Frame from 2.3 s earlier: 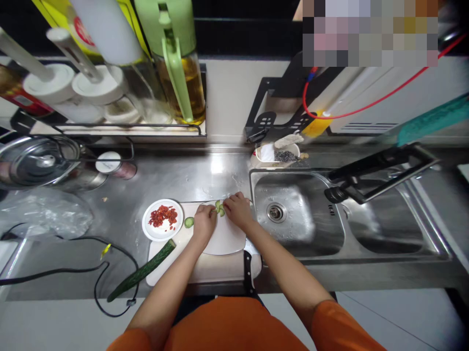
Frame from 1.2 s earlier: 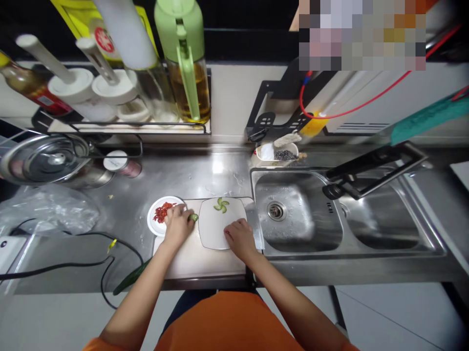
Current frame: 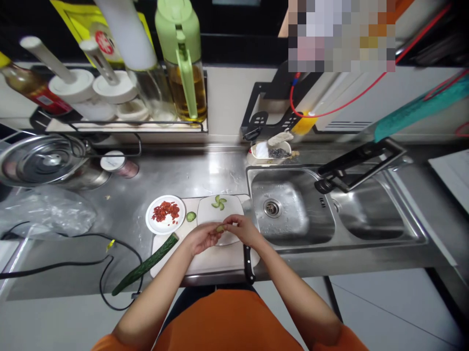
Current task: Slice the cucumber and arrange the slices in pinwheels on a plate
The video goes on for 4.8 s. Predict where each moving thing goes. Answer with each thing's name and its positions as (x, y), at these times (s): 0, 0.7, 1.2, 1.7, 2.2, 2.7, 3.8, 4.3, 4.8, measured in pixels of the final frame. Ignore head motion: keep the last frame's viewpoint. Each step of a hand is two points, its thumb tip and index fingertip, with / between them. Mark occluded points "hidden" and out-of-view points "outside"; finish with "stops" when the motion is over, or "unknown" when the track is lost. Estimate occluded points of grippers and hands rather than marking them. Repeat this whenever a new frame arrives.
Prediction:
thin cucumber slice: (221, 228) (235, 221) (235, 219) stops
left hand: (221, 223)/(223, 224) (231, 220)/(234, 220) (231, 220)/(233, 220) (233, 222)/(234, 224) (234, 221)/(234, 223) (234, 221)/(234, 223) (231, 223)/(232, 223) (190, 222)/(190, 215) (191, 219)/(191, 215)
right hand: (224, 225)/(223, 226) (242, 214)/(240, 216) (241, 215)/(241, 216) (241, 228)/(237, 217) (242, 227)/(238, 216) (241, 229)/(238, 217) (240, 228)/(235, 216) (238, 239)/(236, 231) (230, 243)/(227, 237)

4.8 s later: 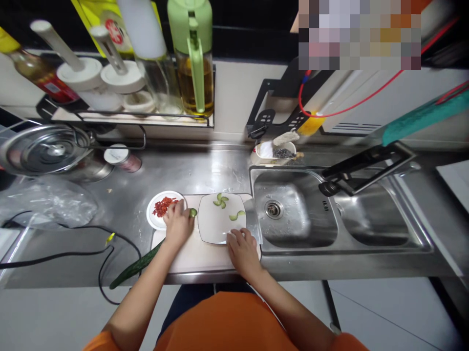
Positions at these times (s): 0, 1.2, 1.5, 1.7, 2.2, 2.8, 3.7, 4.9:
thin cucumber slice: (193, 213) (221, 226) (229, 230) (234, 230) (237, 216) stops
left hand: (192, 215)/(192, 212) (220, 228)/(217, 221) (229, 225)/(229, 227) (232, 226)/(230, 222) (233, 212)/(237, 211) (233, 211)/(236, 212) (235, 210)/(235, 214) (191, 214)/(192, 207)
right hand: (231, 241)/(227, 235) (227, 225)/(225, 229) (235, 231)/(232, 232) (239, 231)/(236, 230) (244, 219)/(242, 219) (243, 218)/(241, 219) (242, 220)/(241, 222) (229, 236)/(228, 238)

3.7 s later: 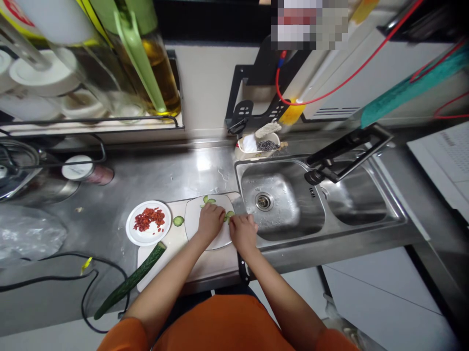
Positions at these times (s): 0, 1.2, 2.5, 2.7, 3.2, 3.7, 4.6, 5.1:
thin cucumber slice: (178, 220) (178, 221) (200, 240) (204, 237) (207, 240) (207, 241) stops
left hand: (223, 211)/(224, 215) (176, 222)/(177, 215) (200, 236)/(202, 233) (202, 234)/(204, 233) (207, 242)/(211, 239) (206, 248)/(213, 239) stops
right hand: (231, 221)/(231, 223) (219, 240)/(218, 242) (208, 231)/(205, 233) (212, 234)/(210, 235) (216, 239)/(215, 240) (218, 250)/(213, 245) stops

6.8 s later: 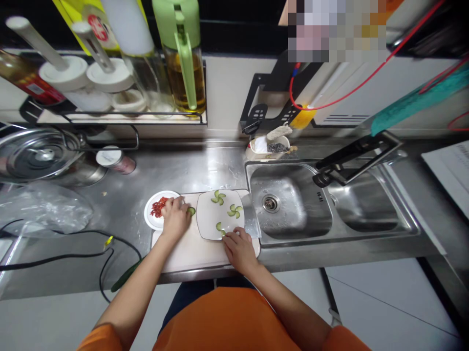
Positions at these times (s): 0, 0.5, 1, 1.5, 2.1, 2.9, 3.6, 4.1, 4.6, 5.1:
thin cucumber slice: (191, 211) (191, 211) (191, 211) (211, 222) (217, 225) (219, 229) stops
left hand: (189, 209)/(189, 206) (189, 211)/(191, 209) (193, 217)/(191, 217) unknown
right hand: (226, 243)/(222, 239) (225, 242)/(221, 239) (222, 235)/(217, 233) (216, 219)/(215, 221) (222, 220)/(220, 221) (224, 224)/(222, 225) stops

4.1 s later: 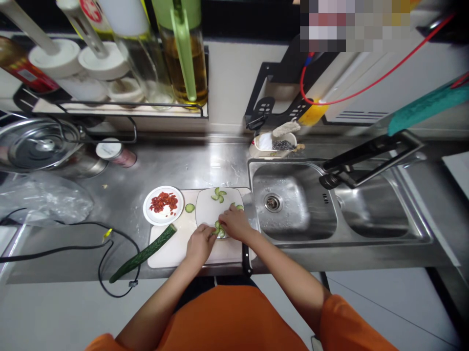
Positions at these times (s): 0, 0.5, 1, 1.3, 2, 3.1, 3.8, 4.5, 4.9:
right hand: (222, 222)/(221, 223) (222, 221)/(221, 223) (224, 222)/(222, 223) (223, 223)/(222, 223) (223, 222)/(223, 223) (223, 224)/(221, 223) (224, 227)/(221, 227) (225, 229)/(222, 230) (227, 233)/(223, 233)

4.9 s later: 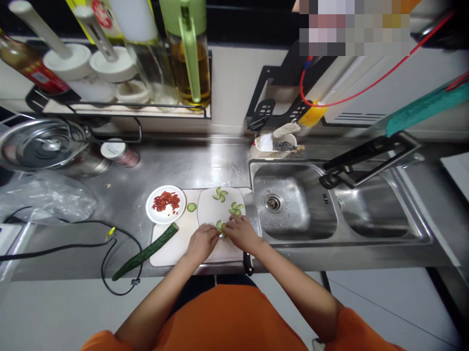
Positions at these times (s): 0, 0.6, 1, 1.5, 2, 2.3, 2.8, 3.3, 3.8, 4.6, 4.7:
thin cucumber slice: (191, 207) (191, 207) (191, 207) (191, 207) (193, 207) (194, 207) (194, 206) (197, 204) (204, 205) (204, 209) (204, 209)
left hand: (218, 234)/(222, 235) (218, 234)/(221, 235) (217, 234)/(220, 236) (205, 224)/(208, 221) (191, 206)/(191, 205) (191, 206)/(193, 203) (191, 207)/(190, 207) (194, 202)/(195, 203) (200, 208)/(199, 205) (199, 211)/(200, 207) (199, 211)/(201, 209)
right hand: (228, 231)/(225, 232) (228, 232)/(225, 232) (228, 232)/(224, 232) (231, 226)/(225, 226) (227, 223)/(221, 223) (228, 221)/(223, 221) (219, 216)/(214, 215) (202, 205)/(200, 206) (210, 205)/(207, 204) (212, 205)/(211, 207) (212, 206)/(212, 208)

